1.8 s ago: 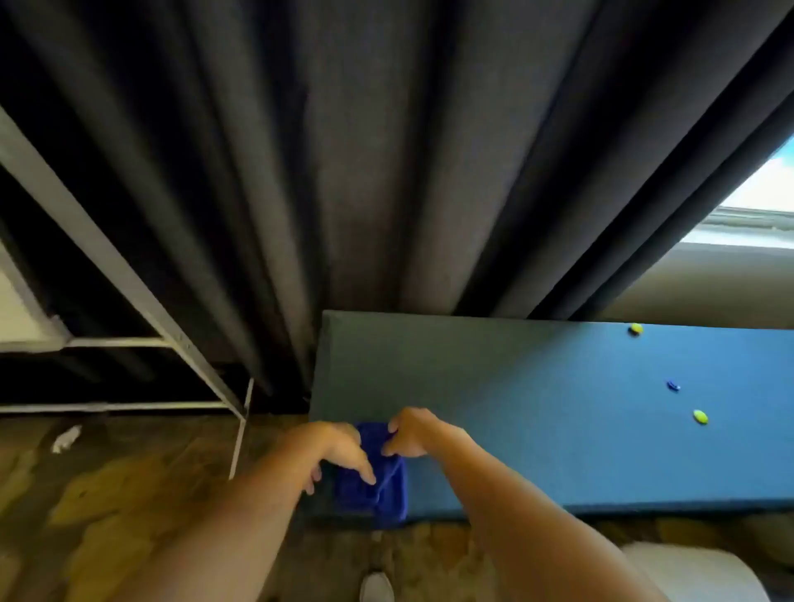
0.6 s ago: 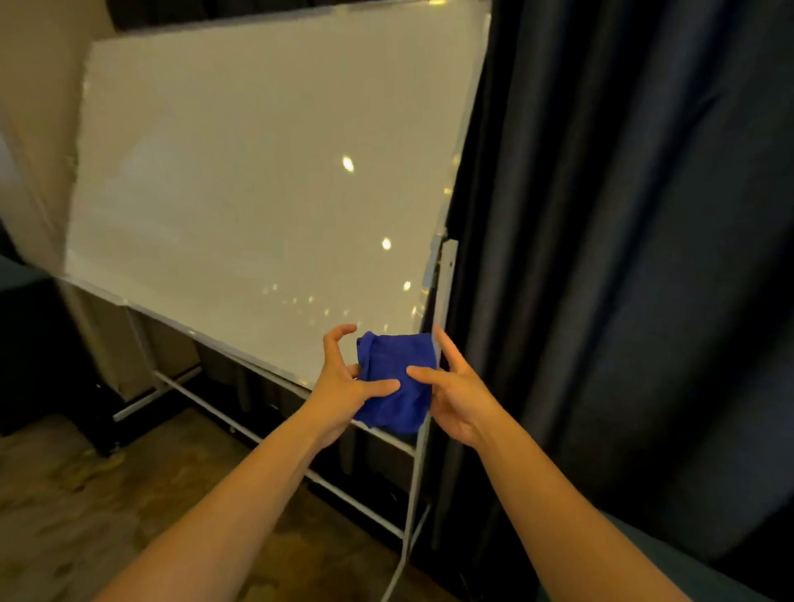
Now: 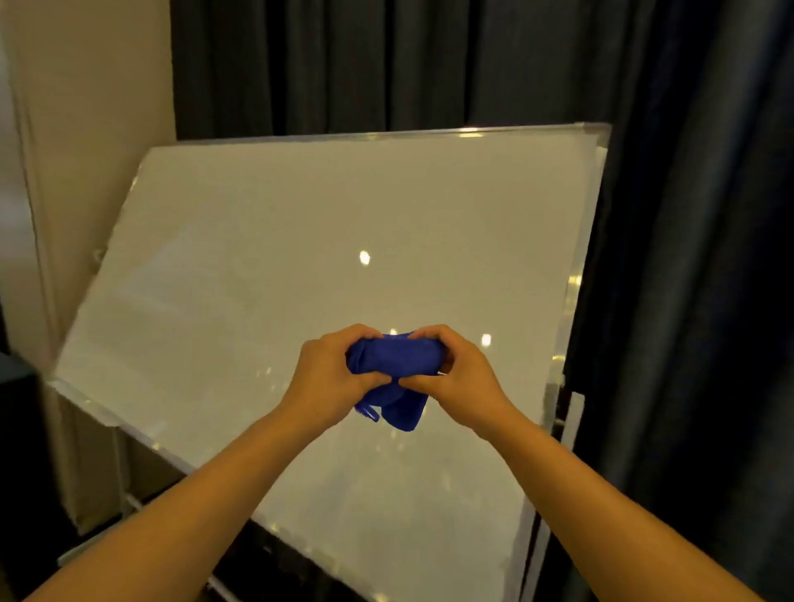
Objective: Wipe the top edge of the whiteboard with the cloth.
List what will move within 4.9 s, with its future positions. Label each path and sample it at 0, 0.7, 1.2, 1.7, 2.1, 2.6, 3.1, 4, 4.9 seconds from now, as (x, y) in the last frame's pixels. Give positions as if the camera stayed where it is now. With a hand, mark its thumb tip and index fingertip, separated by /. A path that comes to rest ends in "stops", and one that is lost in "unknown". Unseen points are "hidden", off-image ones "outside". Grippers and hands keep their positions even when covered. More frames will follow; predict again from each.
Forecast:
blue cloth: (396, 372) (350, 191) (336, 126) (351, 132) (377, 135) (404, 136) (466, 135) (565, 131) (535, 355)
left hand: (389, 376)/(389, 344) (338, 186)/(343, 182) (331, 122)/(333, 134) (354, 150)/(356, 139) (363, 158)/(364, 128) (407, 170)/(399, 130) (466, 174)/(459, 131) (502, 189)/(497, 135) (513, 326)/(556, 287)
right hand: (401, 379)/(409, 340) (355, 179)/(352, 160) (316, 142)/(324, 119) (333, 156)/(354, 128) (356, 158)/(381, 131) (381, 161)/(404, 134) (441, 166)/(463, 138) (535, 142)/(572, 118) (508, 339)/(556, 357)

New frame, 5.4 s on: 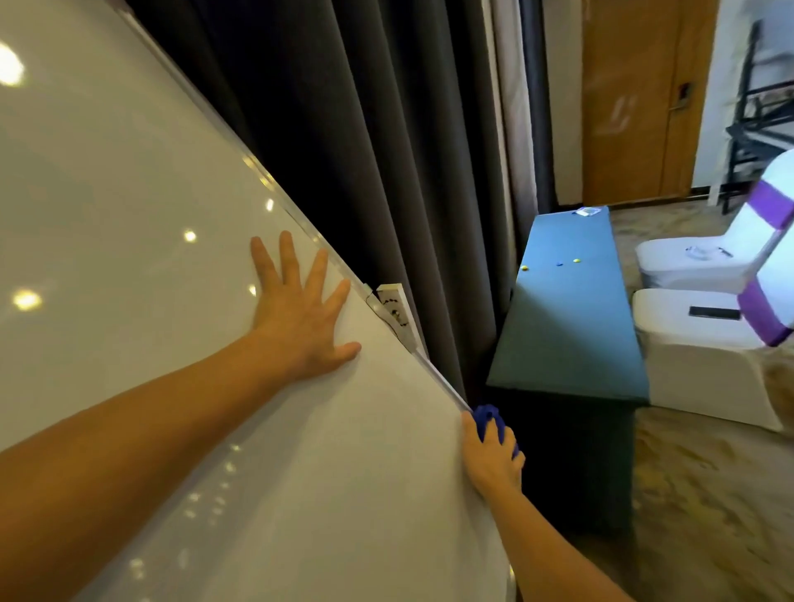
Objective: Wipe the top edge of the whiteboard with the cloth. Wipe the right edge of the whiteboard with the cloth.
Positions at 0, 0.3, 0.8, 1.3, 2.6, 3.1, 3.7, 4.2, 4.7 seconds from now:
blue cloth: (491, 426) (392, 321) (465, 406) (480, 419) (503, 589) outside outside outside outside
left hand: (365, 342)/(351, 266) (374, 352)/(356, 274) (407, 410)/(408, 340) (425, 417)/(417, 340) (471, 509)/(468, 429) outside outside outside outside
right hand: (467, 421)/(489, 425) (366, 330)/(385, 305) (448, 405)/(460, 393) (465, 424)/(469, 415) outside/(490, 580) outside outside outside outside

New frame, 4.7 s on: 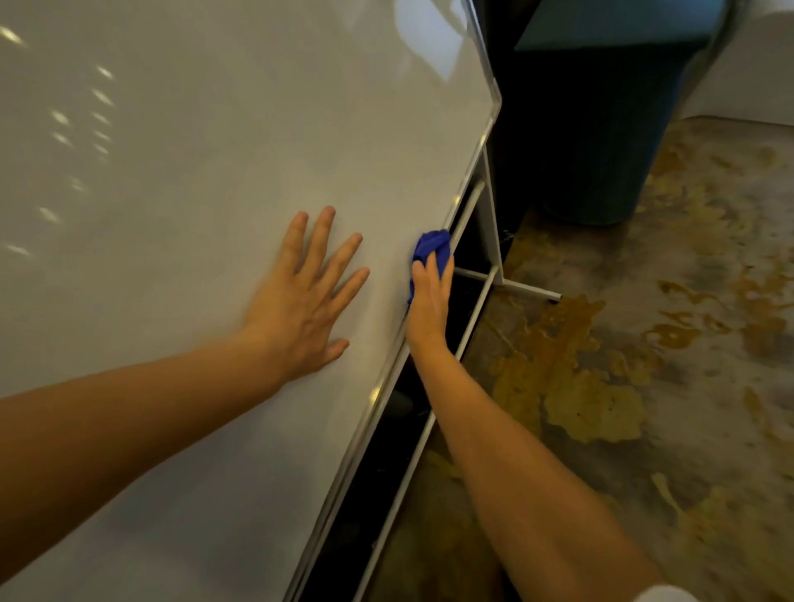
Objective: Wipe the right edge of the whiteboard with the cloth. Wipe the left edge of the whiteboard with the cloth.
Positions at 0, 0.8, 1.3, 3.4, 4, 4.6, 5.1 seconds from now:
blue cloth: (431, 257) outside outside outside outside outside outside
left hand: (357, 338)/(374, 257) outside outside outside outside outside outside
right hand: (411, 258)/(432, 236) outside outside/(284, 589) outside outside outside outside

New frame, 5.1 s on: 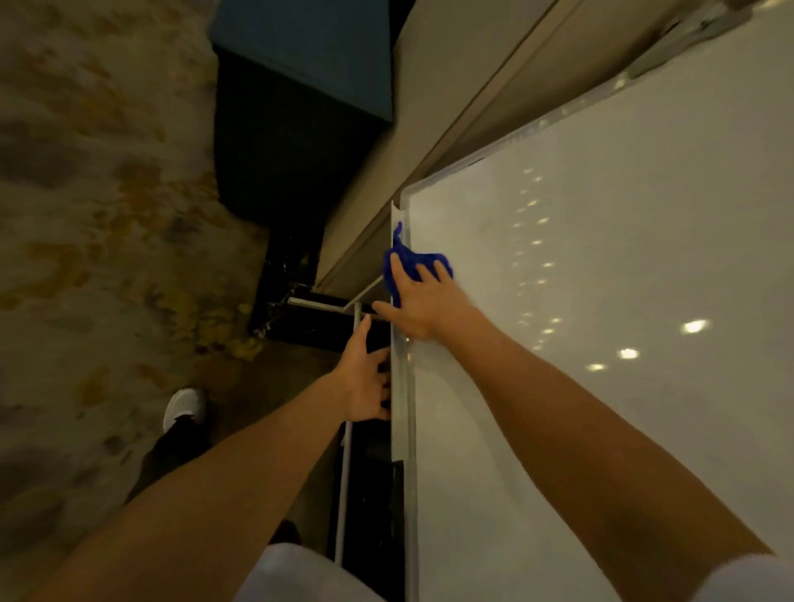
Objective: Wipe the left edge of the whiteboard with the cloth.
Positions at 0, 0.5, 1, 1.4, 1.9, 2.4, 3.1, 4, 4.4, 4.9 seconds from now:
blue cloth: (413, 269) (411, 238) (414, 273) (417, 230) (445, 175) (594, 143) (577, 151) outside outside outside
left hand: (373, 315)/(409, 352) (368, 289)/(413, 325) (370, 267)/(417, 309) (366, 174)/(413, 208) (424, 148)/(438, 198) (521, 183)/(522, 163) (535, 203)/(535, 169) outside outside outside
right hand: (375, 305)/(393, 257) (385, 288)/(393, 241) (365, 332)/(386, 286) (366, 269)/(399, 247) (406, 195)/(438, 178) (542, 164)/(574, 146) (568, 159)/(596, 143) outside outside outside

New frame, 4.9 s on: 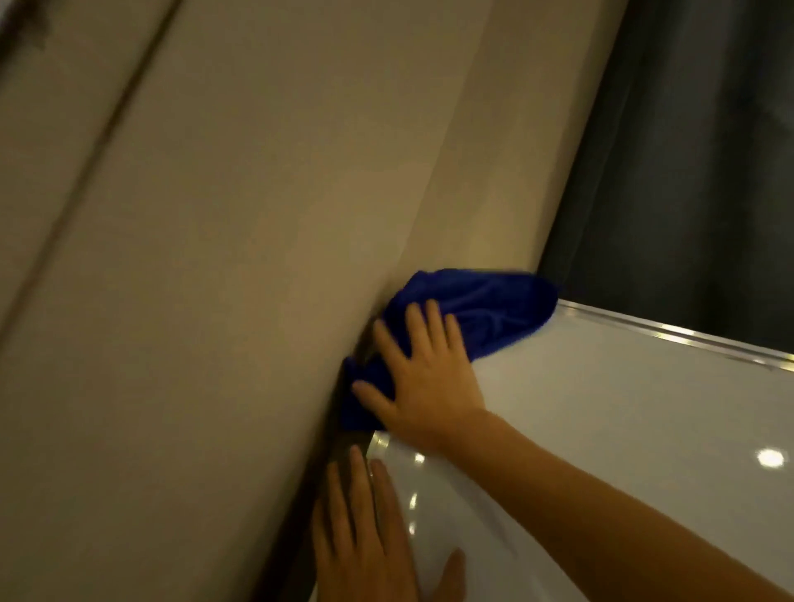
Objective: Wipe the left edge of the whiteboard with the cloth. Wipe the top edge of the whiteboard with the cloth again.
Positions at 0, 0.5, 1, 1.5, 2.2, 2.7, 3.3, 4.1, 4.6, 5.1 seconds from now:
blue cloth: (440, 328) (408, 331) (451, 297) (498, 280) (751, 366) outside outside outside outside outside
left hand: (454, 526)/(375, 489) (403, 489)/(398, 482) (525, 444)/(446, 406) (530, 404)/(450, 373) (674, 395)/(611, 299) outside/(787, 340) outside outside outside outside
right hand: (357, 379)/(375, 321) (406, 374)/(376, 328) (411, 335)/(413, 271) (462, 305)/(480, 245) (724, 382)/(744, 327) outside outside outside outside outside

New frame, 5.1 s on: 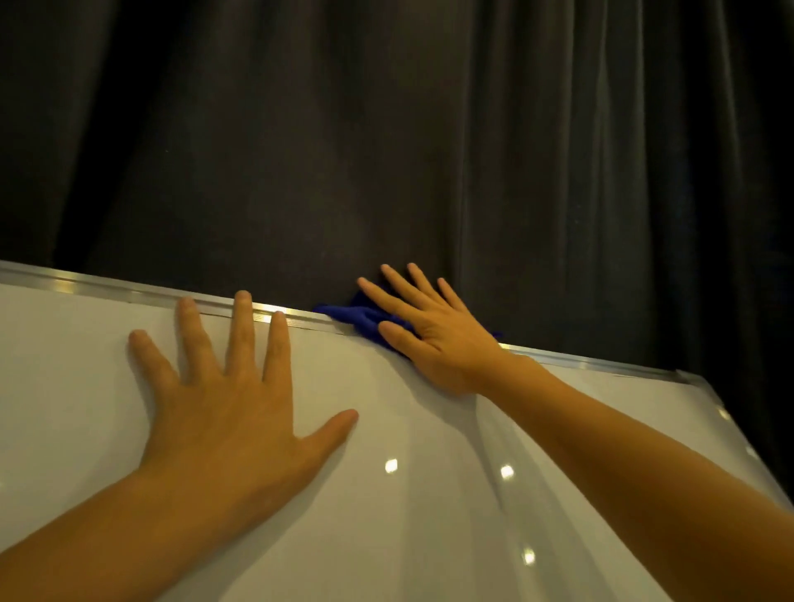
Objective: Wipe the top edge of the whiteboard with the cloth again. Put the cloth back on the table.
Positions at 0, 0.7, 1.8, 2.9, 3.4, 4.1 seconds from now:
blue cloth: (391, 323) (624, 356) (646, 360) (680, 415) outside hidden
left hand: (353, 405)/(266, 309) (571, 409)/(481, 337) (676, 446)/(609, 373) (699, 460)/(603, 387) outside unknown
right hand: (380, 320)/(364, 277) (626, 359)/(616, 327) (670, 370)/(655, 345) (702, 418)/(687, 417) outside unknown

